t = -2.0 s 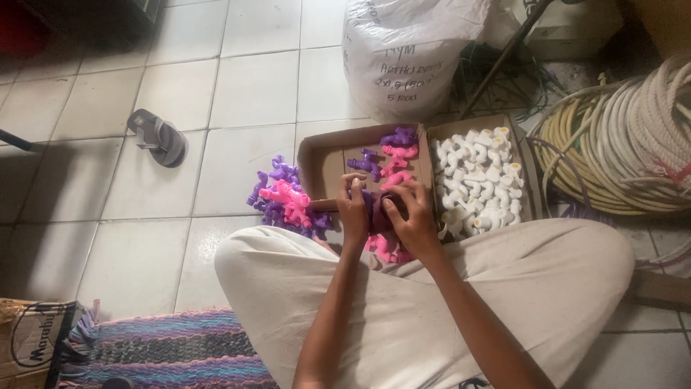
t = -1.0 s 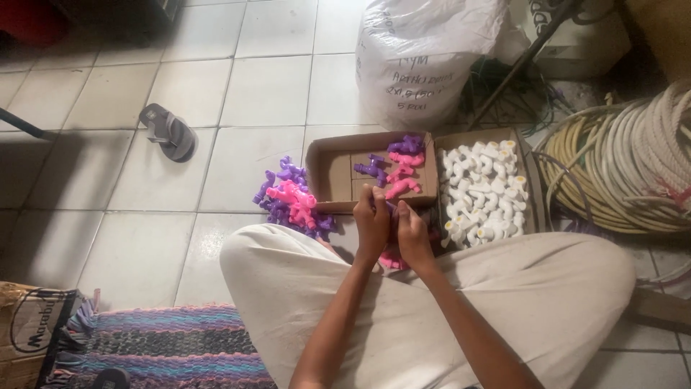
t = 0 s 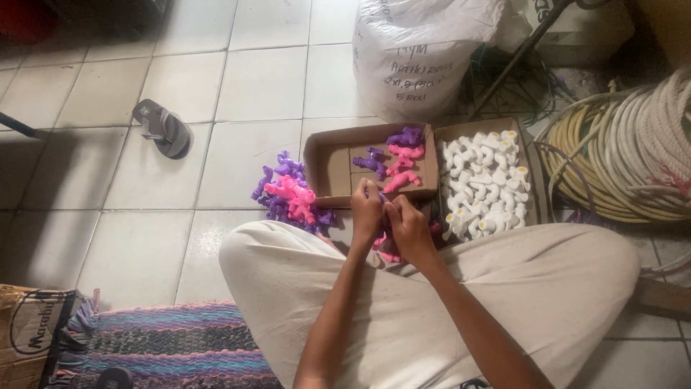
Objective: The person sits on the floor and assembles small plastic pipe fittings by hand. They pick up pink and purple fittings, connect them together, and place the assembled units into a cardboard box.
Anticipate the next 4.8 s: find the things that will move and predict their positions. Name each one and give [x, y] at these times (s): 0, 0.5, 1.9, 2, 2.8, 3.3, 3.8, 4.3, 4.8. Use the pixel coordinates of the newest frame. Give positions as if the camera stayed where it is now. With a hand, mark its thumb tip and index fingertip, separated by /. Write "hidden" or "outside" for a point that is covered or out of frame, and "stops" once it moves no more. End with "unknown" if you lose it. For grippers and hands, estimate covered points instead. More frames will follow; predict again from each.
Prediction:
purple plastic faucet body: [383, 201] [396, 199] [399, 210] [394, 209] [422, 218] [423, 214] [412, 200] [399, 200] [399, 200]
dark maroon cloth: [404, 219] [408, 217] [403, 185] [404, 187] [426, 200] [436, 203] [421, 222] [410, 226] [408, 223]
left hand: [374, 184]/[382, 193] [387, 177]/[387, 165] [391, 187]/[387, 208] [385, 185]/[382, 204] [412, 191]/[413, 199] [427, 213]/[417, 217] [416, 198]/[408, 196] [400, 204]/[399, 189] [397, 203]/[403, 186]
right hand: [386, 205]/[390, 214] [408, 187]/[393, 195] [398, 196]/[404, 170] [404, 193]/[404, 173] [447, 177]/[444, 198] [453, 173]/[444, 194] [429, 178]/[422, 185] [415, 190]/[410, 198] [416, 190]/[407, 193]

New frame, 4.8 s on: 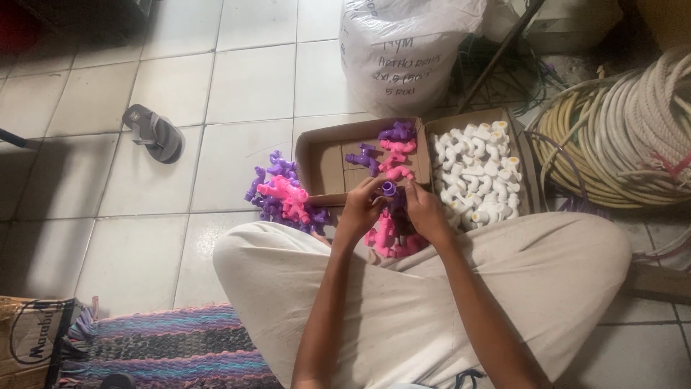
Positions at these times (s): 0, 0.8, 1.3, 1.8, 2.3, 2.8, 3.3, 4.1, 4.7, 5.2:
purple plastic faucet body: [393, 196] [400, 203] [402, 203] [405, 195] [393, 190] [405, 189] [414, 201] [394, 191] [371, 189] [366, 190]
dark maroon cloth: [403, 218] [410, 223] [411, 226] [410, 224] [400, 219] [414, 219] [421, 224] [406, 221] stops
left hand: [391, 198]/[395, 181] [396, 207]/[416, 192] [405, 211]/[417, 190] [410, 205]/[408, 189] [397, 183]/[398, 186] [411, 205]/[403, 180] [418, 216]/[403, 172] [388, 188]/[392, 173] [379, 190]/[385, 190] [370, 185]/[375, 185]
right hand: [409, 184]/[401, 187] [409, 197]/[401, 195] [407, 197]/[401, 194] [414, 182]/[405, 187] [407, 187]/[401, 185] [425, 177]/[413, 178] [437, 175]/[427, 174] [411, 187]/[403, 190] [413, 180]/[420, 207] [412, 181]/[402, 180]

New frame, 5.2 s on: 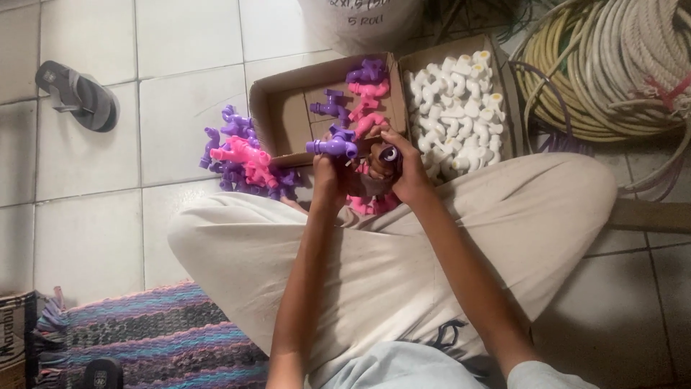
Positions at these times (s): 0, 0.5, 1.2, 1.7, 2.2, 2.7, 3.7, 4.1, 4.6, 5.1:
purple plastic faucet body: [335, 146] [361, 153] [336, 176] stops
dark maroon cloth: [376, 182] [385, 168] [386, 167] [380, 174] [388, 170] [400, 166] [399, 166] [398, 166] [399, 163] [402, 161]
purple faucet nozzle cap: [390, 155] [389, 142] [419, 137] [382, 153] [375, 143] [389, 137] [389, 139] [388, 138] [389, 135] [398, 136]
small white washer: [390, 155] [389, 142] [419, 137] hidden hidden hidden hidden hidden hidden [399, 136]
left hand: [338, 140]/[344, 139] [352, 135]/[361, 146] [316, 171]/[314, 172] [364, 143]/[375, 126] [381, 155]/[377, 146] [391, 149]/[387, 141] [391, 148]/[387, 142] [391, 148]/[387, 142] [389, 147]/[389, 137] [389, 158]/[399, 135]
right hand: [385, 132]/[373, 132] [394, 118]/[381, 128] [413, 115]/[409, 126] [365, 150]/[369, 132] [378, 132]/[377, 138] [393, 127]/[390, 134] [395, 121]/[391, 128] [394, 121]/[391, 127] [397, 120]/[394, 125] [406, 118]/[403, 122]

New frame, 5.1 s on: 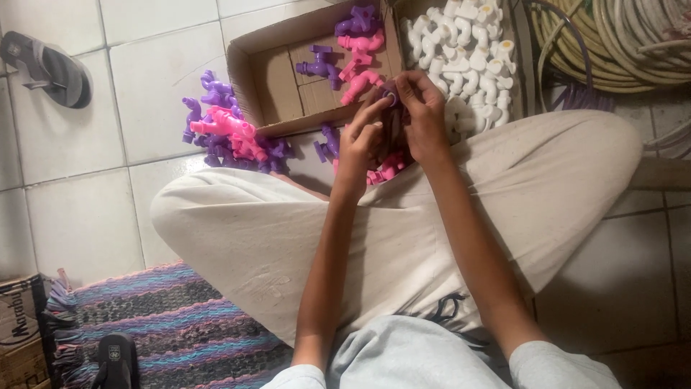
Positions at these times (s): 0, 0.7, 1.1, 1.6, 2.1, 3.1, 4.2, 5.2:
dark maroon cloth: [395, 128] [393, 130] [398, 134] [398, 140] [396, 149] [394, 152] [394, 156] [386, 149]
purple faucet nozzle cap: [390, 98] [389, 100] [394, 109] [393, 112] [385, 121] [385, 126] [386, 127] [375, 119]
small white washer: [391, 98] [389, 101] [395, 109] [394, 111] [386, 120] hidden hidden [352, 135]
left hand: [380, 124]/[390, 97] [367, 123]/[383, 105] [370, 130]/[386, 108] [369, 138]/[390, 114] [381, 125]/[376, 103] [380, 128]/[379, 122] [382, 129]/[380, 123] [338, 113]/[365, 100]
right hand: [399, 76]/[395, 81] [398, 79]/[394, 86] [388, 83]/[390, 93] [382, 89]/[386, 99] [375, 96]/[377, 104] [374, 105]/[378, 114] [379, 104]/[385, 115] [374, 91]/[375, 95]

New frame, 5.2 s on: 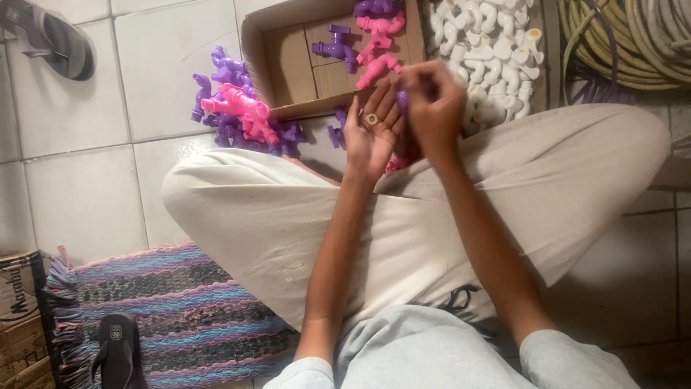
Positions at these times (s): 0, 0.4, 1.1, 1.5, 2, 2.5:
dark maroon cloth: [412, 133] [419, 110] [422, 106] [420, 109] [419, 119] [418, 119]
purple faucet nozzle cap: [404, 100] [431, 83] [428, 83] [428, 83] [418, 91] [415, 93]
small white washer: [371, 119] [363, 117] [383, 107] [397, 103] [416, 97] hidden
left hand: [358, 95]/[387, 83] [364, 103]/[377, 75] [383, 108]/[390, 94] [390, 95]/[399, 83] [420, 103]/[415, 85] [415, 102]/[415, 93]
right hand: [405, 71]/[405, 75] [434, 61]/[429, 66] [435, 61]/[430, 62] [434, 57]/[426, 59] [418, 64]/[416, 74] [415, 65]/[414, 74]

